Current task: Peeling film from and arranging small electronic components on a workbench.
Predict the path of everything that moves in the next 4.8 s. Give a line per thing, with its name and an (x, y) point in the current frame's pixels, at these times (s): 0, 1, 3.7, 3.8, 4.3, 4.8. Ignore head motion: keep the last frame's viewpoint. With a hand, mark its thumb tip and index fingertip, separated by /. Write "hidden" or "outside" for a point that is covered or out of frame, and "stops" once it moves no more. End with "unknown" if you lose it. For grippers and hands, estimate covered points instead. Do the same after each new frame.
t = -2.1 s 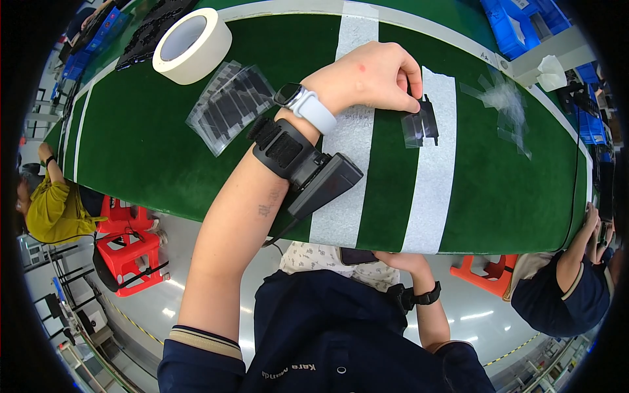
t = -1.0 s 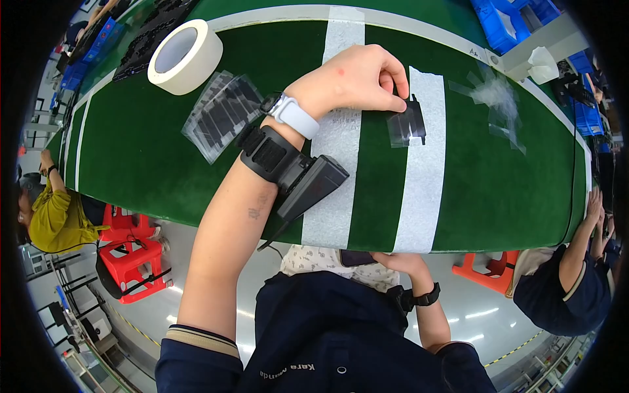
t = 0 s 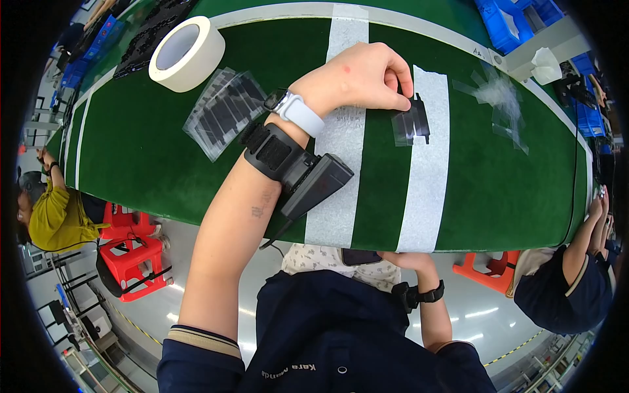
right hand: (377, 251)/(375, 237) (361, 250)/(364, 234) (376, 247)/(374, 230) (375, 248)/(373, 232) (364, 248)/(364, 237) (366, 244)/(365, 229)

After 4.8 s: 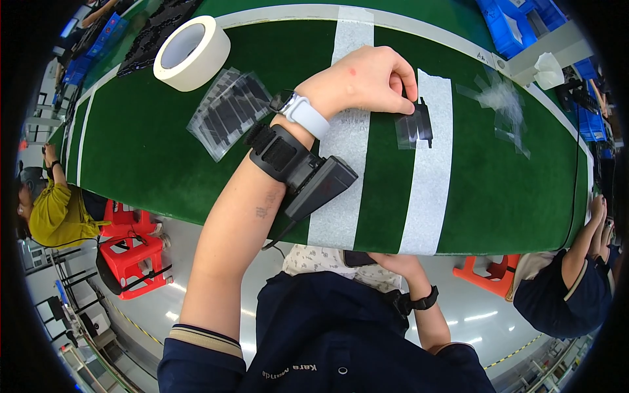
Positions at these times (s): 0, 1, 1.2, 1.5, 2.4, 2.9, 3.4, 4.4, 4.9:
left hand: (407, 108)/(404, 100) (407, 109)/(404, 100) (415, 107)/(408, 95) (415, 102)/(404, 86) (409, 106)/(409, 88) (409, 87)/(416, 54) (410, 83)/(406, 60) (416, 82)/(410, 60) (415, 80)/(410, 60)
right hand: (366, 246)/(366, 231) (373, 250)/(372, 235) (372, 251)/(371, 234) (367, 246)/(368, 223) (483, 111)/(486, 74) (491, 86)/(502, 65) (455, 244)/(449, 233) (372, 248)/(374, 229) (372, 248)/(375, 230)

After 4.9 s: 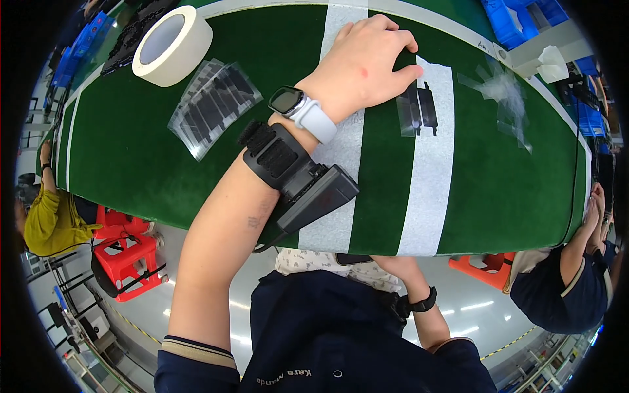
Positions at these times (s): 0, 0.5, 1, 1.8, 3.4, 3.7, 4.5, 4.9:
right hand: (368, 244)/(370, 225) (358, 252)/(359, 236) (347, 241)/(352, 222) (358, 245)/(360, 231) unknown

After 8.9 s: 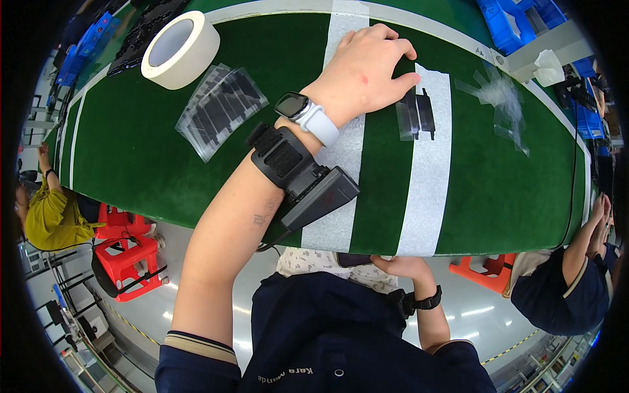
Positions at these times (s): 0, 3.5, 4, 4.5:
right hand: (370, 260)/(365, 245) (350, 245)/(357, 224) (357, 246)/(359, 233) (370, 254)/(368, 242)

